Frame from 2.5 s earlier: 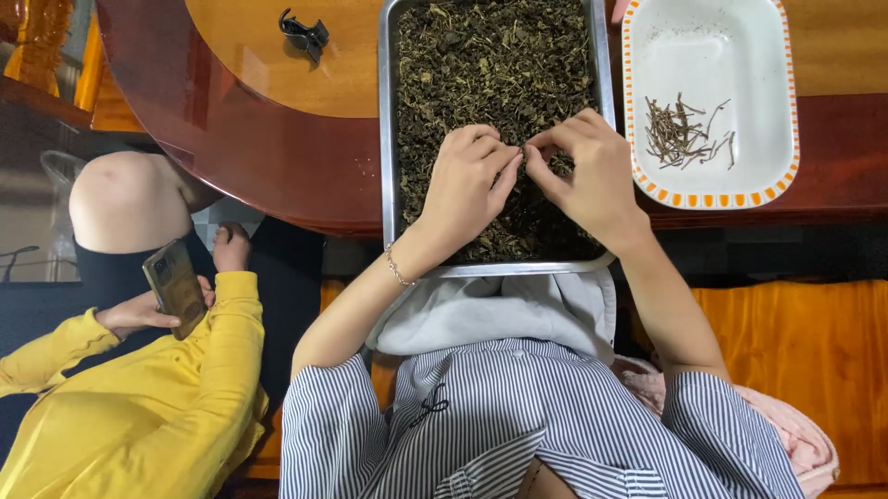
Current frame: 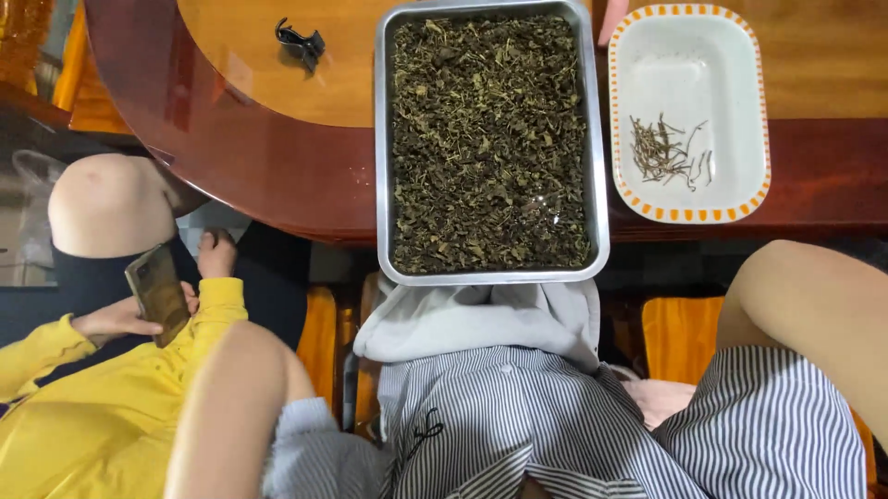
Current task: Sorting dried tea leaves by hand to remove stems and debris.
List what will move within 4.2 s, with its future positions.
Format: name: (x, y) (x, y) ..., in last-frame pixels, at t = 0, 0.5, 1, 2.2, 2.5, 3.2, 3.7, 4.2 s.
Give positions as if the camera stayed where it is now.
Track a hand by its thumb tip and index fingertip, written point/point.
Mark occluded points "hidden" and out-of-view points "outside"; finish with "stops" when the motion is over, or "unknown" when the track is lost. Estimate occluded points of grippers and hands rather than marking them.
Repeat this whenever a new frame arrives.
thin tea stem: hidden hidden hidden hidden hidden (500, 184) (525, 180) (567, 164)
left hand: (199, 230)/(200, 229) (232, 244)/(234, 241) (405, 269)/(422, 258) (450, 170)/(449, 161) (447, 166)/(442, 163) (495, 183)/(470, 100) (534, 190)/(516, 119) (561, 174)/(551, 116)

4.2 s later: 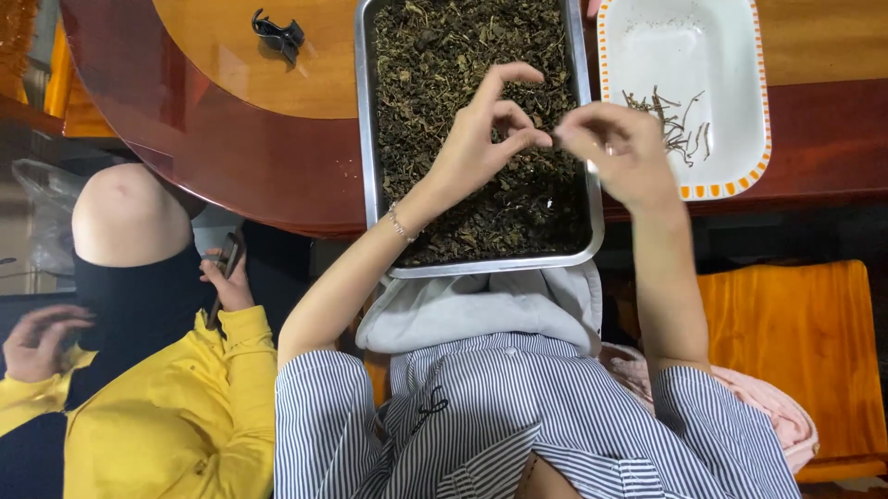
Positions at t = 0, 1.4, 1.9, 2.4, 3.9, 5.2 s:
small clump of dried tea leaves: hidden hidden hidden hidden (471, 136) (475, 158)
left hand: (550, 144)/(537, 84) (453, 117)/(457, 103) (455, 123)/(446, 104) (453, 115)/(448, 106) (463, 142)/(472, 125) (460, 151)/(488, 136)
right hand: (565, 134)/(561, 131) (561, 124)/(558, 119) (654, 111)/(656, 114) (597, 128)/(606, 119) (490, 140)/(482, 127) (633, 111)/(636, 105)

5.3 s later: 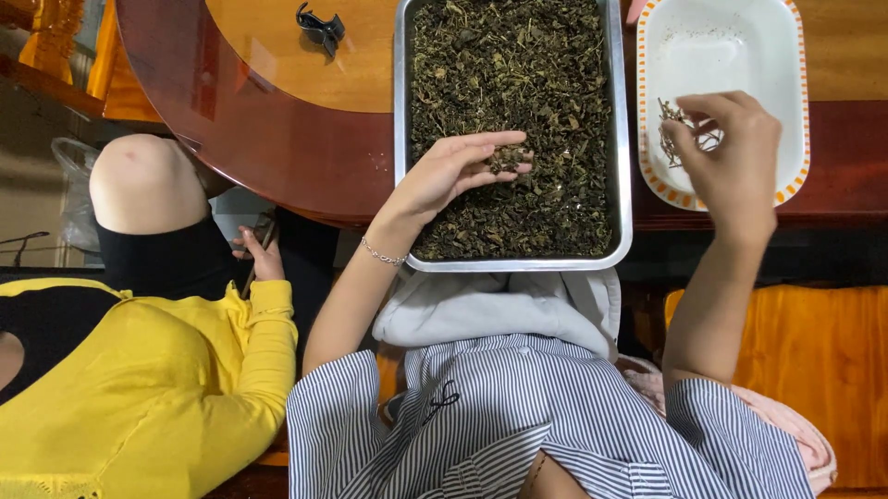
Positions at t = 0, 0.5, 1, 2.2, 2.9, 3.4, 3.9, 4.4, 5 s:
left hand: (494, 148)/(523, 136) (487, 148)/(513, 133) (483, 154)/(512, 131) (499, 166)/(510, 132) (510, 168)/(521, 143) (505, 168)/(515, 149) (500, 165)/(511, 154) (498, 173)/(501, 160) (510, 208)/(512, 189)
right hand: (657, 123)/(668, 107) (510, 169)/(512, 159) (512, 163)/(517, 161) (657, 118)/(651, 122) (530, 160)/(527, 157) (526, 154)/(526, 160) (531, 159)/(539, 167) (694, 121)/(683, 119) (534, 201)/(542, 197)

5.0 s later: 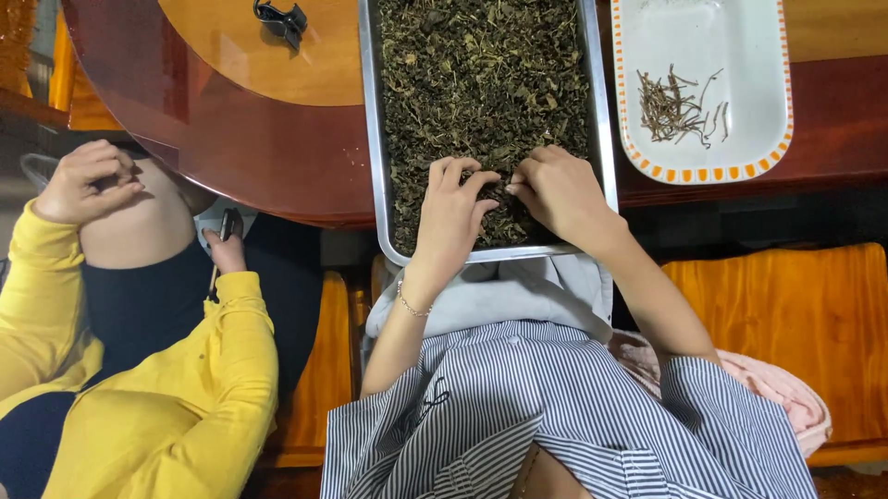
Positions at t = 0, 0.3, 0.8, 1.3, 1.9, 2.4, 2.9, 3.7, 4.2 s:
left hand: (493, 199)/(493, 180) (447, 185)/(446, 166) (406, 124)/(416, 109) (525, 161)/(534, 116) (545, 178)/(562, 159) (533, 181)/(547, 156) (518, 164)/(531, 141) (531, 173)/(544, 154) (525, 166)/(540, 153)
right hand: (517, 189)/(525, 184) (520, 179)/(528, 177) (652, 96)/(665, 81) (613, 122)/(615, 111) (576, 137)/(578, 135) (586, 144)/(590, 139) (645, 116)/(661, 105) (548, 143)/(553, 144) (579, 141)/(576, 158)

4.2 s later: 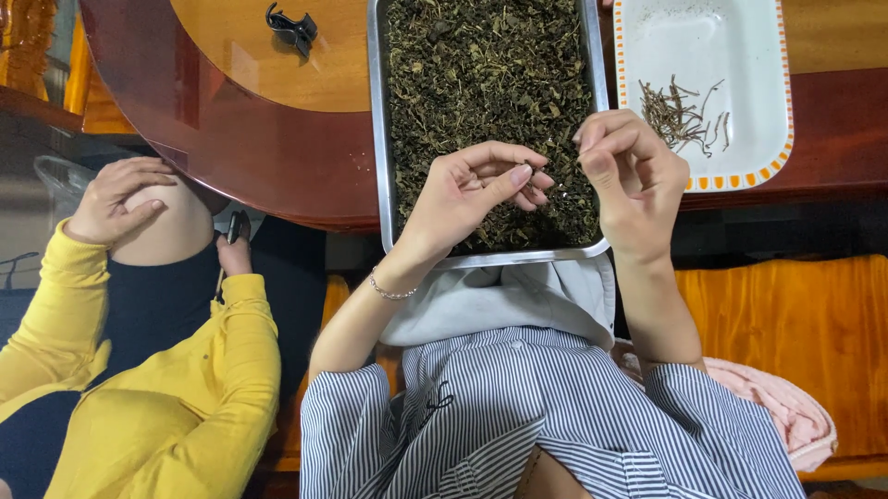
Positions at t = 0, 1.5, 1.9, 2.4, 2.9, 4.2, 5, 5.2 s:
handful of dried tea leaves: hidden hidden hidden (482, 118) (502, 161) (494, 167) (500, 175) (501, 179)
left hand: (528, 169)/(544, 157) (480, 24)/(481, 15) (516, 96)/(524, 62) (502, 125)/(505, 117) (507, 173)/(518, 144) (482, 157)/(504, 132) (485, 156)/(513, 130) (486, 161)/(512, 134)
right hand: (582, 145)/(580, 162) (778, 259)/(838, 238) (785, 236)/(814, 213) (713, 171)/(711, 152) (512, 161)/(508, 152) (547, 151)/(548, 142) (560, 136)/(557, 123) (525, 138)/(521, 128)

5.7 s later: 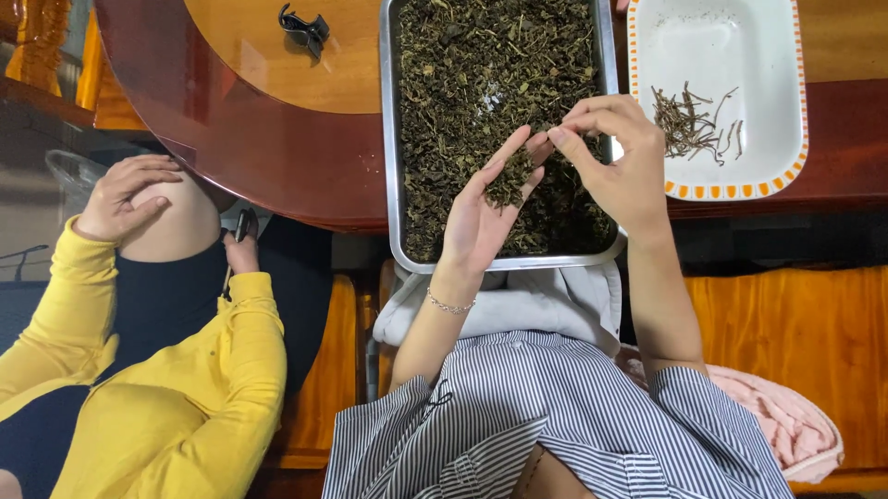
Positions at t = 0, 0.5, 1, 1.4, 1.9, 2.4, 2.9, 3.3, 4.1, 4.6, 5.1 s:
handful of dried tea leaves: (509, 177) (508, 171) (511, 168) (502, 165) (495, 165) (495, 163) (499, 163) (497, 163) (505, 164) (508, 165) (511, 168)
thin tea stem: (547, 134) (639, 109) hidden hidden hidden hidden hidden hidden hidden hidden hidden
left hand: (499, 162)/(524, 131) (491, 156)/(520, 120) (483, 151)/(513, 112) (464, 152)/(498, 110) (457, 151)/(487, 108) (453, 150)/(484, 107) (456, 151)/(489, 109) (454, 149)/(492, 108) (464, 144)/(510, 109) (467, 147)/(512, 113) (472, 147)/(518, 114)
right hand: (554, 129)/(559, 130) (659, 95)/(664, 103) (546, 179)/(554, 165) (513, 197)/(517, 182) (518, 185)/(521, 178) (504, 195)/(510, 177) (510, 187)/(508, 176) (512, 200)/(505, 178) (519, 183)/(514, 176) (524, 174)/(526, 170) (536, 148)/(533, 146)

